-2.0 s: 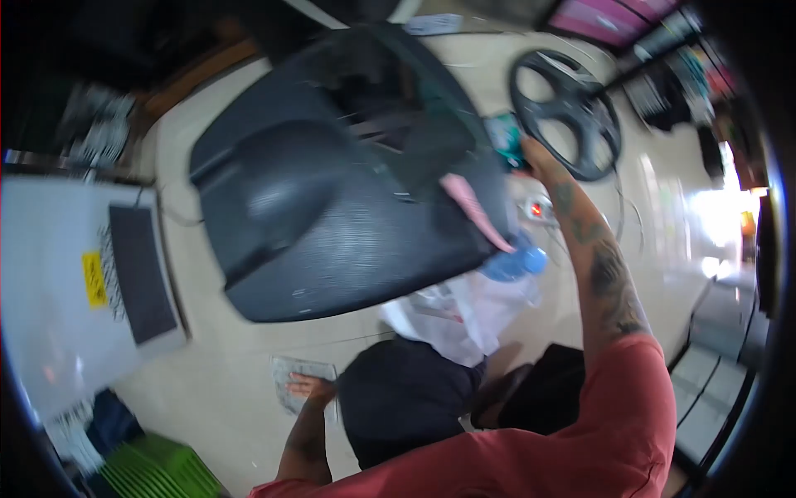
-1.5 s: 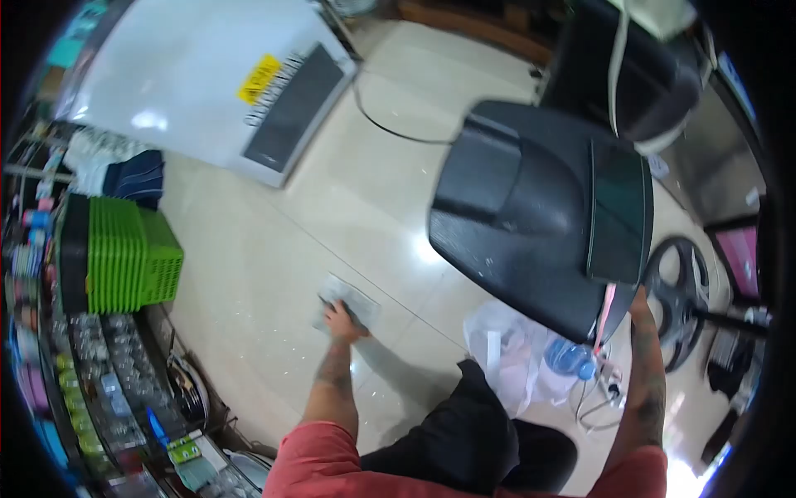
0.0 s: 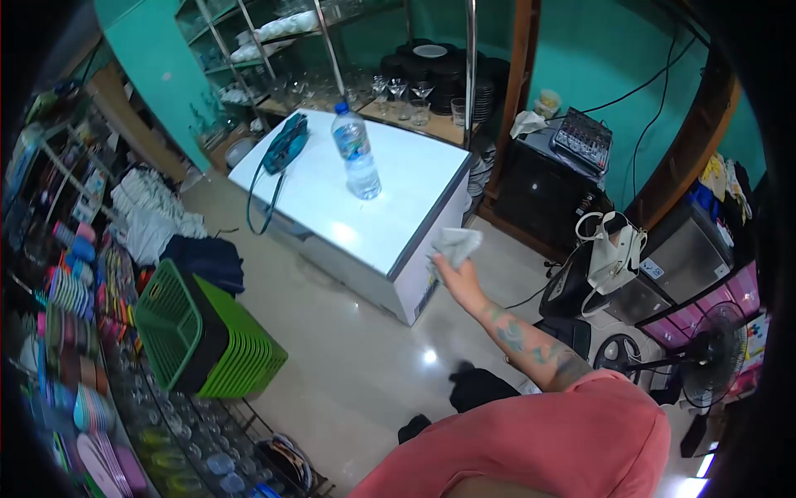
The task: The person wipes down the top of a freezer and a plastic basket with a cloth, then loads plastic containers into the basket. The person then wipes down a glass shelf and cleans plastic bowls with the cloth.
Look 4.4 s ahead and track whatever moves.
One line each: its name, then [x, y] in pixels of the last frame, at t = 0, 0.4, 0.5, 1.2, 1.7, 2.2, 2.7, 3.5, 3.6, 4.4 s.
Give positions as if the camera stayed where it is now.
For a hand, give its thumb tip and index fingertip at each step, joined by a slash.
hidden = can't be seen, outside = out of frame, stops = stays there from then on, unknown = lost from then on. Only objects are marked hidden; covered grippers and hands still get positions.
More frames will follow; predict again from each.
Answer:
grey-white cleaning cloth: [456, 244] [383, 217] [376, 217] [401, 193] [408, 155] [390, 169] [375, 152] [357, 165] [354, 146] [358, 186]
clear water bottle with dark blue cap: [356, 153] [356, 153] [356, 153] [357, 150] [357, 195] [350, 161] [504, 107] [543, 108] stops
teal handbag with strap: [286, 143] [286, 143] [286, 143] [286, 143] [286, 143] [286, 143] [286, 143] [286, 143] [286, 143] [280, 188]
left hand: [366, 397]/[371, 399] [364, 396]/[366, 404] [358, 406]/[360, 415] [371, 170]/[351, 152] [372, 220]/[368, 201] [390, 178]/[393, 175] [376, 149]/[368, 144] [369, 170]/[363, 157] [366, 150]/[346, 136] [248, 178]/[253, 178]
right hand: [435, 258]/[437, 249] [376, 256]/[372, 230] [378, 250]/[370, 233] [389, 214]/[381, 201] [399, 167]/[398, 161] [357, 186]/[363, 155] [487, 128]/[505, 116] [539, 123]/[561, 131] [508, 129]/[528, 132] [356, 201]/[353, 188]

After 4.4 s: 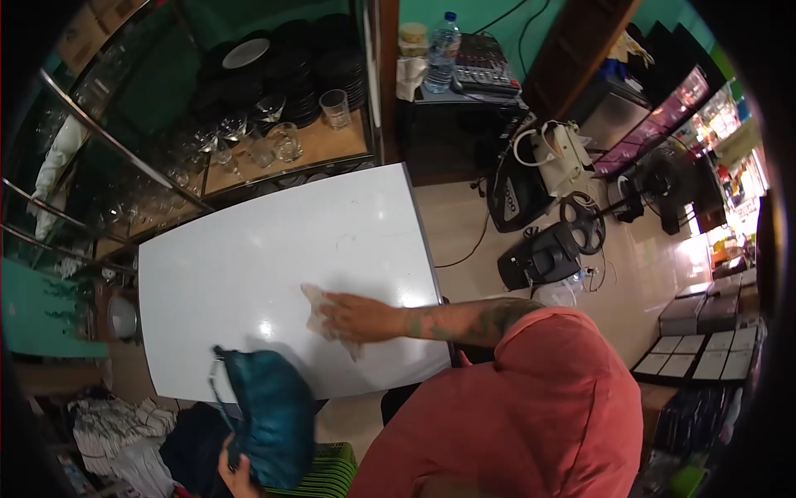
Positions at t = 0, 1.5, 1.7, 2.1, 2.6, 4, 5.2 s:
grey-white cleaning cloth: [328, 317] [366, 254] [360, 258] [348, 268] [244, 371] [351, 179] [150, 249]
teal handbag with strap: [270, 417] [554, 239] [560, 232] [553, 249] stops
left hand: [241, 456]/[231, 437] [386, 262]/[358, 250] [382, 266]/[352, 252] [360, 291]/[317, 298] [289, 389]/[260, 388] [187, 336]/[169, 329] [143, 342]/[139, 342]
right hand: [346, 336]/[327, 326] [560, 251]/[567, 235] [540, 234]/[548, 221] [369, 285]/[357, 250] [266, 379]/[249, 372] [343, 181]/[345, 175] [150, 260]/[147, 247]

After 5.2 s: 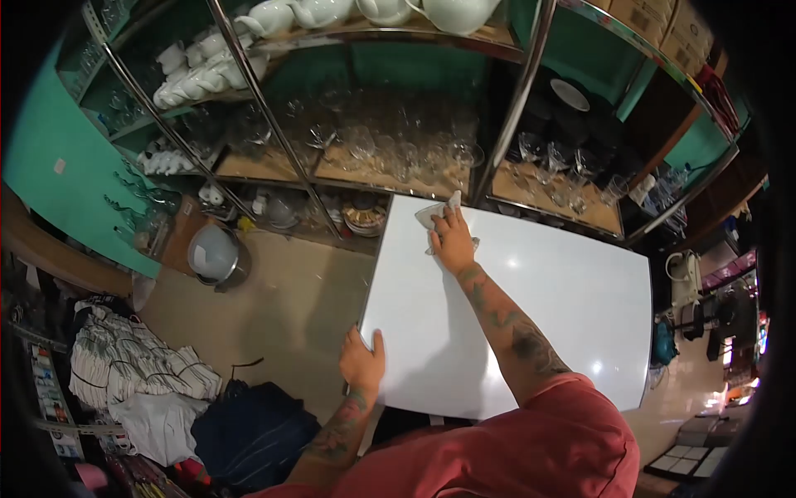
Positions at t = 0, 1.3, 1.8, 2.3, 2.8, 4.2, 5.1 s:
grey-white cleaning cloth: [443, 220] [416, 343] [404, 296] [401, 279] [385, 311] [649, 271] [632, 268]
left hand: [377, 332]/[354, 327] [349, 347]/[352, 334] [324, 385]/[347, 374] [321, 381]/[341, 367] [377, 345]/[347, 327] [404, 334]/[392, 311] [412, 336]/[401, 308]
right hand: [433, 233]/[435, 215] [420, 370]/[418, 351] [407, 314]/[401, 298] [401, 296]/[390, 279] [386, 327]/[373, 315] [642, 268]/[647, 261] [624, 266]/[630, 259]

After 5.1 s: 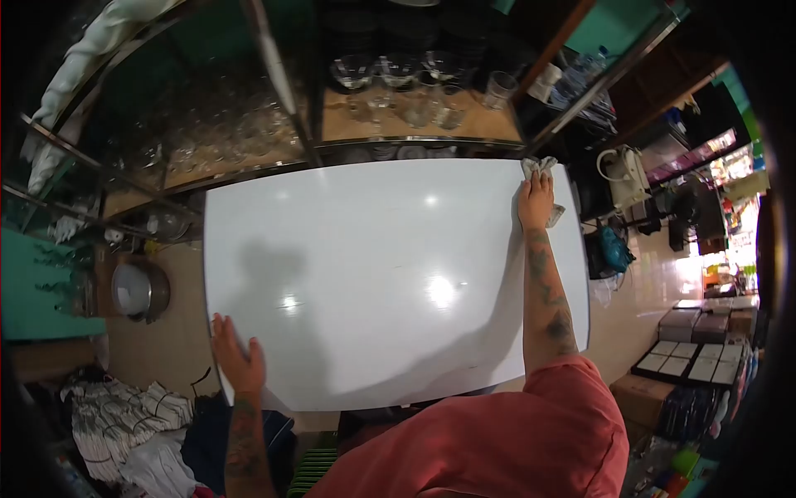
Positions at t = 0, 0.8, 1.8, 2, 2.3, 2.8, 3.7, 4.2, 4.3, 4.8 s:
grey-white cleaning cloth: [540, 183] [205, 218] [215, 206] [244, 199] [431, 166] [563, 174] [239, 193] [292, 220] [359, 204] [590, 241]
right hand: [526, 183]/[535, 171] [198, 241]/[196, 222] [208, 227]/[206, 207] [238, 215]/[236, 198] [426, 178]/[425, 164] [556, 177]/[561, 167] [227, 207]/[228, 187] [290, 240]/[286, 220] [356, 224]/[355, 203] [579, 248]/[587, 239]

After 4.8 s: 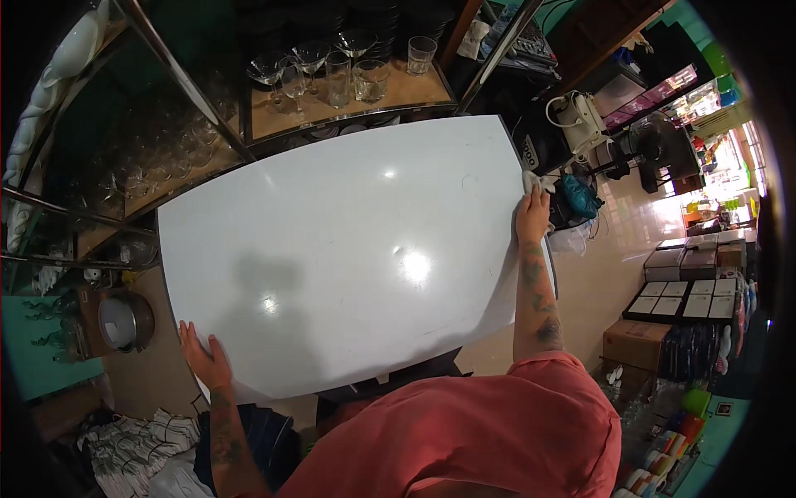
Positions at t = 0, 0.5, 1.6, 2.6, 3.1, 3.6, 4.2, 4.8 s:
grey-white cleaning cloth: [539, 187] [328, 230] [452, 251] [303, 339] [212, 385] [363, 367] [547, 258] [381, 397]
left hand: [208, 340]/[189, 323] [209, 344]/[182, 332] [203, 371]/[185, 365] [199, 379]/[190, 371] [181, 384]/[194, 367] [277, 367]/[244, 353] [325, 356]/[291, 348] [379, 430]/[351, 427]
right hand: [528, 196]/[535, 185] [319, 249]/[319, 225] [442, 268]/[446, 249] [297, 365]/[294, 341] [222, 408]/[205, 397] [379, 388]/[363, 373] [543, 274]/[547, 255] [415, 395]/[387, 406]

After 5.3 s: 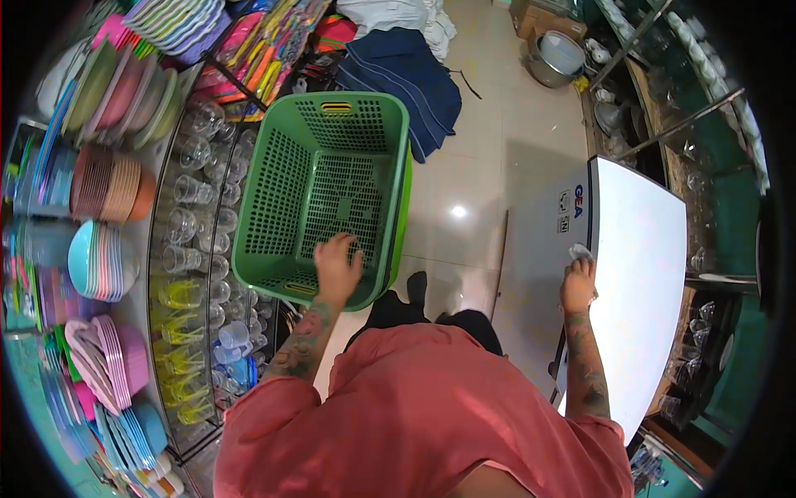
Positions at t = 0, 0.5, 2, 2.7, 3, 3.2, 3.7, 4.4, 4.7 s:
grey-white cleaning cloth: [581, 259] [564, 319] [338, 317] [348, 398] [318, 428] [305, 440] [323, 458] [245, 419] [248, 366]
stack of green plastic baskets: [323, 199] [317, 235] [265, 266] [273, 383] [267, 417] [265, 434] [254, 449] [243, 460] [257, 434]
left hand: [358, 254]/[352, 238] [329, 297]/[306, 285] [295, 309]/[299, 308] [309, 399]/[313, 396] [284, 413]/[289, 408] [276, 419]/[281, 416] [281, 443]/[280, 433] [269, 448]/[249, 444] [275, 437]/[252, 437]
right hand: [570, 275]/[569, 270] [547, 336]/[549, 332] [349, 324]/[354, 320] [364, 403]/[365, 399] [332, 435]/[334, 433] [316, 449]/[313, 441] [337, 467]/[320, 457] [247, 425]/[236, 419] [247, 366]/[235, 358]

